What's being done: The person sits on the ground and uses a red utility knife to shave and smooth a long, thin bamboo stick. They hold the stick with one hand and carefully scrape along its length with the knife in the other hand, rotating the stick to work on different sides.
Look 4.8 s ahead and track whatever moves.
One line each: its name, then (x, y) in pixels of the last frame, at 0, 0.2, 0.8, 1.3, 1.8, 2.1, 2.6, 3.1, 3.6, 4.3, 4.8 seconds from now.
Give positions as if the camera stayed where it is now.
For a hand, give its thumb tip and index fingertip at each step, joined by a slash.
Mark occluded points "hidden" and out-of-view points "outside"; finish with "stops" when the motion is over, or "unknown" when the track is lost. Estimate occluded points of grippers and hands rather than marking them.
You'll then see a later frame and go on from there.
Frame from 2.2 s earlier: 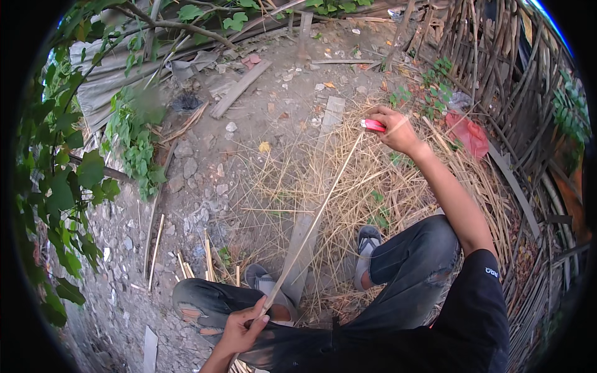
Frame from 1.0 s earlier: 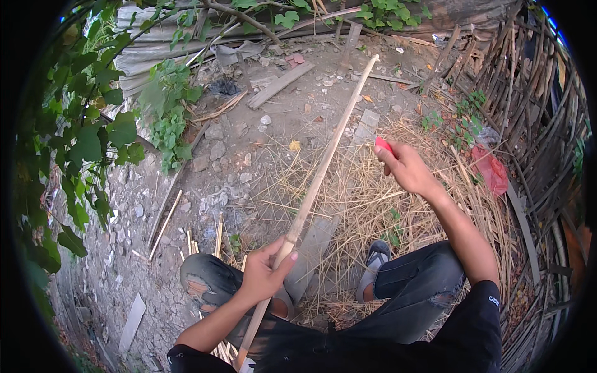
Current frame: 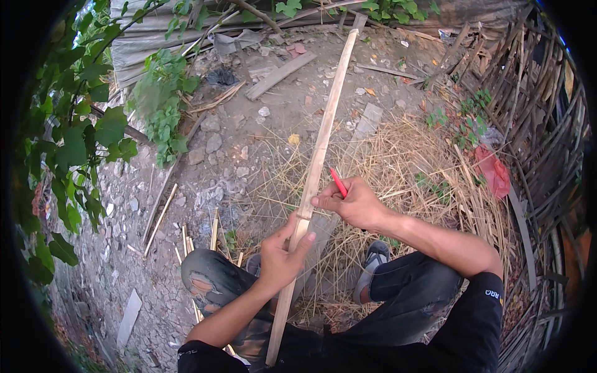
long bamboo stick: (309, 193) (309, 195) (267, 194) (307, 197) (298, 197) (284, 205) (302, 209) (306, 211) (296, 211) (306, 208) (329, 228)
red utility knife: (340, 185) (338, 187) (354, 284) (337, 201) (336, 219) (317, 217) (312, 217) (354, 163) (309, 227) (316, 229) (384, 148)
left hand: (312, 235)/(298, 211) (310, 236)/(297, 213) (269, 212)/(264, 197) (299, 237)/(293, 214) (294, 230)/(286, 207) (282, 226)/(283, 207) (293, 232)/(300, 213) (295, 240)/(304, 221) (287, 234)/(294, 213) (293, 244)/(300, 220) (298, 271)/(306, 249)
right hand: (313, 201)/(320, 206) (314, 205)/(320, 210) (359, 302)/(361, 293) (316, 220)/(322, 220) (317, 242)/(318, 242) (312, 223)/(328, 225) (312, 206)/(331, 210) (346, 164)/(357, 173) (307, 235)/(321, 226) (314, 241)/(329, 230) (376, 148)/(385, 162)

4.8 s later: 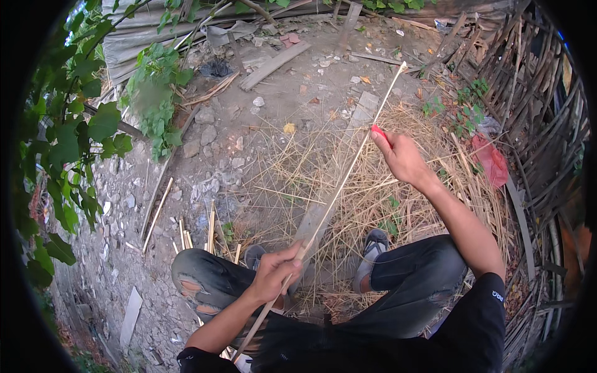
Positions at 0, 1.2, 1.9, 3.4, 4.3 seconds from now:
long bamboo stick: (326, 215) (303, 229) (321, 233) (286, 197) (294, 187)
red utility knife: (381, 134) (405, 130) (421, 126) (387, 143) (307, 203)
left hand: (296, 261)/(304, 238) (260, 307)/(258, 282) (264, 310)/(262, 287) (264, 276)/(260, 246) (283, 226)/(291, 202)
right hand: (372, 134)/(382, 149) (398, 133)/(408, 136) (416, 131)/(419, 129) (360, 135)/(354, 139) (302, 210)/(321, 209)

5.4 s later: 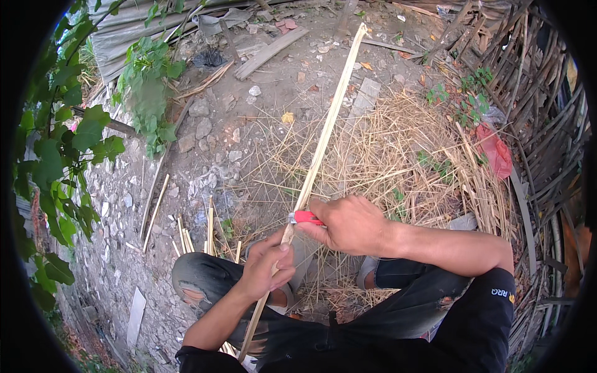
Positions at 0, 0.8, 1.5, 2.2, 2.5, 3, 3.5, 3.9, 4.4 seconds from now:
long bamboo stick: (305, 192) (336, 228) (329, 235) (333, 239) (328, 227) (323, 218) (319, 219) (340, 224) (322, 230)
red utility knife: (308, 217) (446, 100) (447, 107) (469, 110) (440, 120) (409, 123) (450, 122) (440, 121) (377, 150)
left hand: (285, 248)/(299, 224) (290, 283)/(300, 259) (284, 287)/(293, 264) (290, 291)/(294, 263) (285, 284)/(289, 256) (278, 285)/(280, 257) (265, 301)/(271, 276) (265, 318)/(280, 301) (330, 240)/(328, 202)
right hand: (306, 217)/(324, 206) (440, 97)/(446, 105) (433, 107)/(446, 102) (459, 114)/(466, 113) (435, 112)/(437, 134) (405, 121)/(417, 145) (431, 114)/(444, 116) (422, 101)/(417, 110) (350, 155)/(353, 163)

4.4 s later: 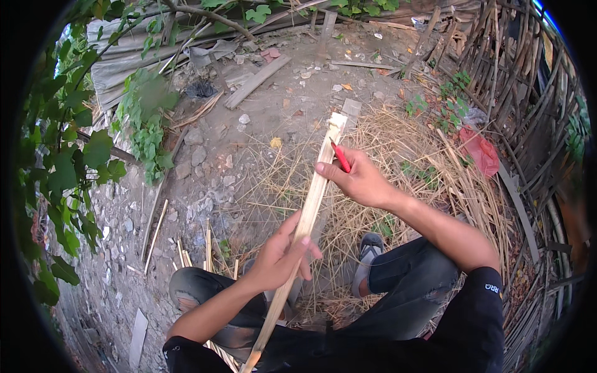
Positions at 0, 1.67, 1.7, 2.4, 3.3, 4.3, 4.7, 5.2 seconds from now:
long bamboo stick: (301, 233) (284, 238) (284, 238) (287, 245) (278, 229) (277, 230) (287, 237) (291, 236)
red utility knife: (342, 159) (353, 159) (352, 160) (359, 143) (302, 214) (342, 169) (343, 165) (347, 159)
left hand: (309, 241)/(306, 209) (289, 243)/(293, 229) (289, 243)/(293, 230) (294, 246)/(292, 229) (285, 224)/(284, 210) (283, 234)/(277, 222) (292, 241)/(287, 227) (296, 243)/(290, 227)
right hand: (318, 165)/(323, 173) (336, 163)/(345, 155) (336, 163)/(343, 153) (341, 148)/(360, 156) (295, 219)/(307, 218) (336, 175)/(343, 168) (341, 167)/(327, 156) (354, 163)/(341, 158)

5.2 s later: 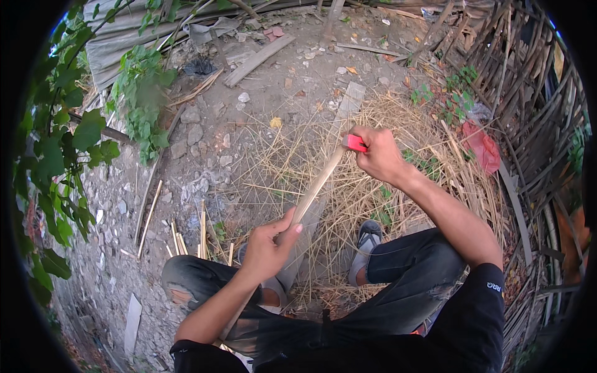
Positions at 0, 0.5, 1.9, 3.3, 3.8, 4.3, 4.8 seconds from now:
long bamboo stick: (294, 222) (282, 221) (274, 222) (289, 219) (307, 218) (308, 214) (291, 208)
red utility knife: (356, 144) (393, 122) (352, 135) (399, 124) (388, 114) (377, 125) (307, 184)
left hand: (300, 229)/(293, 211) (288, 229)/(281, 210) (269, 232)/(273, 217) (260, 275)/(263, 252) (267, 290)/(267, 261) (264, 286)/(265, 259) (273, 268)/(272, 236)
right hand: (364, 148)/(350, 141) (373, 124)/(386, 128) (331, 141)/(344, 153) (394, 99)/(385, 105) (388, 113)/(397, 135) (380, 120)/(392, 144) (309, 183)/(326, 198)

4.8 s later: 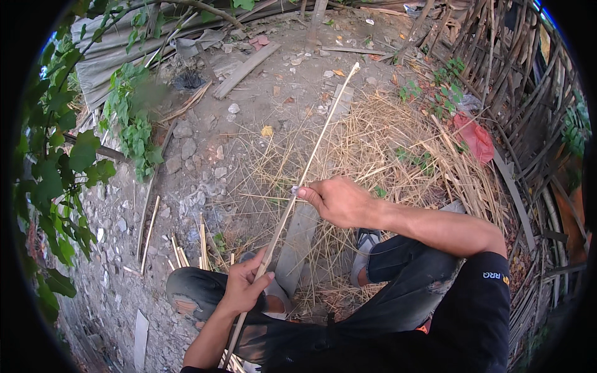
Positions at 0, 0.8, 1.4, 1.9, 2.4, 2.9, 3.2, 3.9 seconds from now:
long bamboo stick: (285, 215) (286, 194) (252, 200) (130, 202) (271, 204) (310, 207) (314, 210) (284, 212)
red utility knife: (298, 191) (312, 229) (348, 242) (401, 174) (362, 140) (366, 113) (379, 110) (297, 185)
left hand: (272, 275)/(269, 244) (281, 245)/(274, 211) (267, 245)/(249, 204) (147, 228)/(133, 203) (247, 277)/(253, 251) (266, 290)/(272, 264) (269, 291)/(274, 263) (270, 267)/(274, 240)
right hand: (300, 190)/(318, 203) (283, 222)/(321, 228) (327, 256)/(359, 239) (383, 180)/(404, 186) (364, 141)/(375, 150) (368, 111)/(374, 128) (379, 108)/(385, 125) (299, 184)/(315, 196)

